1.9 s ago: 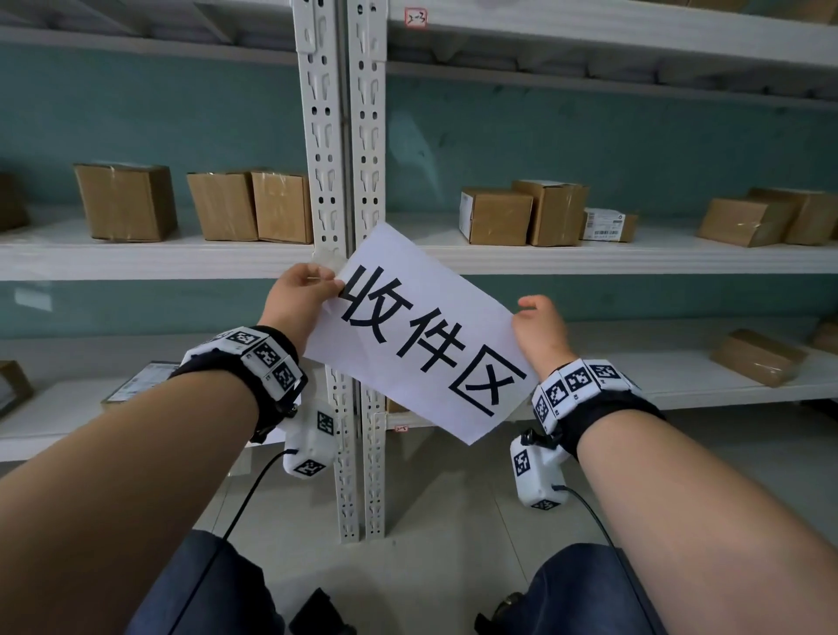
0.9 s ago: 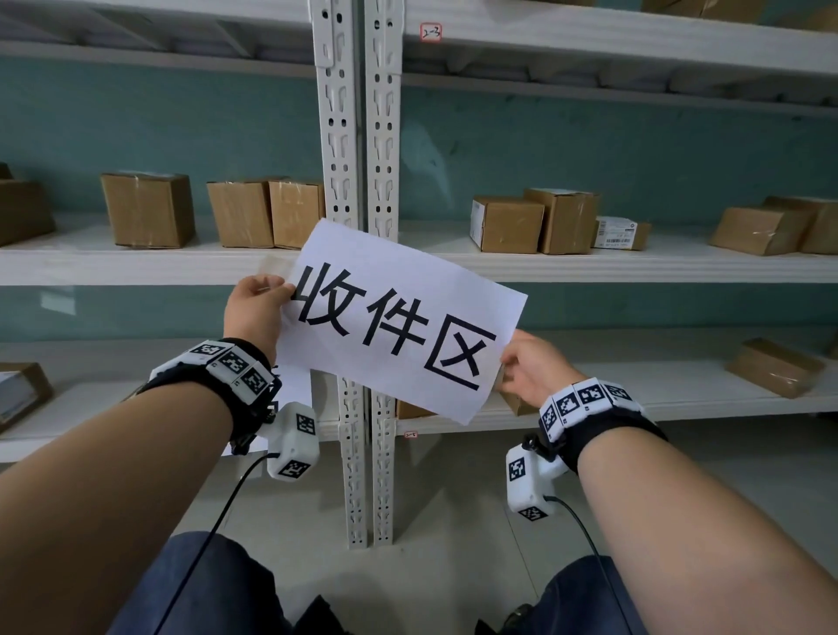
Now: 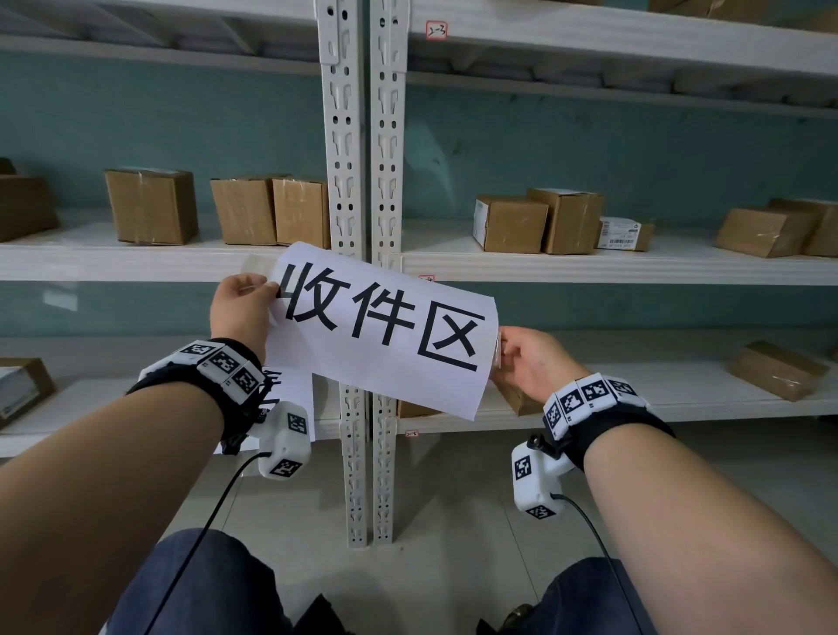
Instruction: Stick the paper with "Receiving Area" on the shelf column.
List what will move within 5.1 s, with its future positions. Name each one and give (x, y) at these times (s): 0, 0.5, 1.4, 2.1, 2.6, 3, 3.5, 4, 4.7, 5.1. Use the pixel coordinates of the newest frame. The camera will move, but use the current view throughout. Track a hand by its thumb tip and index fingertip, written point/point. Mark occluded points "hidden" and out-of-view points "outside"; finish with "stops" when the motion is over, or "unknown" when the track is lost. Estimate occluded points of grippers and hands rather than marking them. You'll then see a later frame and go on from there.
white paper sign printed 收件区 with tape tabs: (385, 326) (382, 331) (392, 317) (374, 312) (375, 316) (365, 315) (371, 289) (371, 260) stops
left hand: (271, 279)/(265, 279) (270, 287)/(265, 286) (280, 300)/(277, 302) (256, 299)/(253, 303) (264, 304)/(263, 310) (257, 301)/(256, 305) (250, 270)/(253, 272) (249, 244)/(251, 242) (254, 253)/(259, 257) (254, 254)/(260, 259)
right hand: (507, 358)/(477, 340) (487, 361)/(474, 353) (508, 335)/(491, 339) (506, 334)/(488, 333) (516, 325)/(502, 320) (513, 319)/(502, 318) (515, 287)/(504, 281) (503, 254)/(496, 253) (487, 261)/(486, 256) (486, 258)/(484, 253)

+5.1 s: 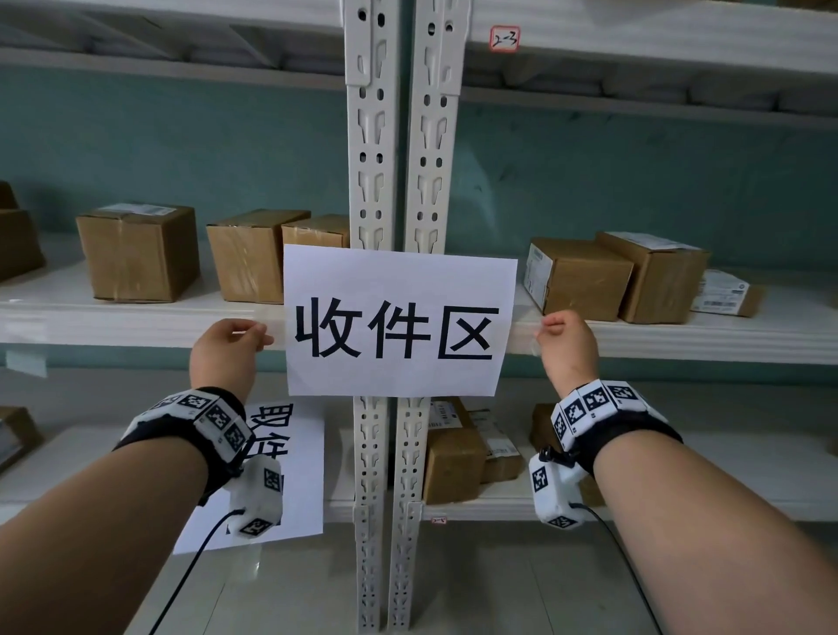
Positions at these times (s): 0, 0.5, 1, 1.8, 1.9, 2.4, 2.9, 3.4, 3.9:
left hand: (255, 320)/(262, 324) (258, 327)/(266, 332) (263, 328)/(267, 334) (267, 326)/(268, 335) (267, 326)/(267, 336) (269, 325)/(271, 337) (271, 324)/(255, 344) (281, 328)/(280, 347) (363, 326)/(357, 343)
right hand: (548, 328)/(544, 320) (547, 328)/(544, 321) (548, 327)/(545, 321) (546, 327)/(548, 320) (546, 328)/(550, 318) (544, 328)/(553, 315) (565, 326)/(574, 331) (486, 345)/(485, 360) (553, 346)/(546, 361)

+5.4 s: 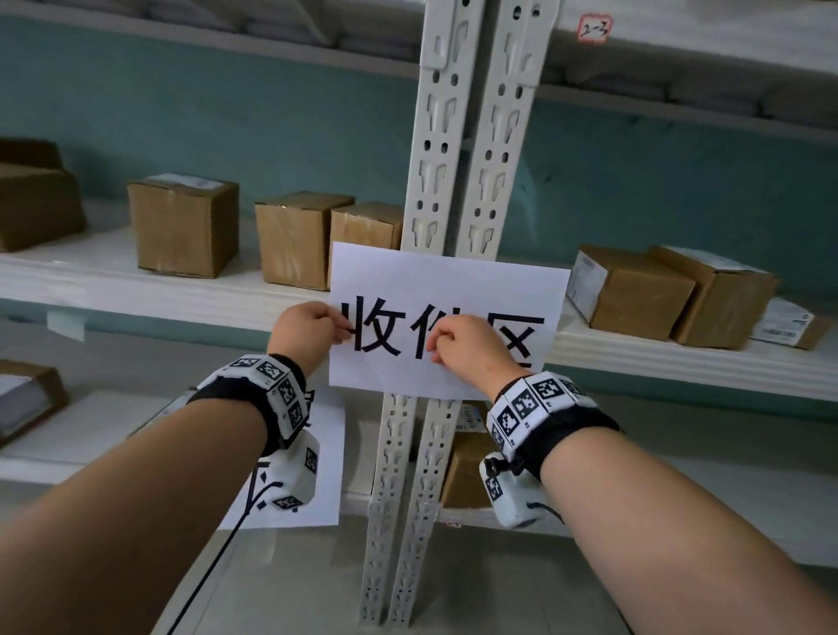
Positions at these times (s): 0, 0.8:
left hand: (321, 328)/(348, 327) (311, 318)/(334, 314)
right hand: (447, 334)/(428, 350) (352, 335)/(331, 344)

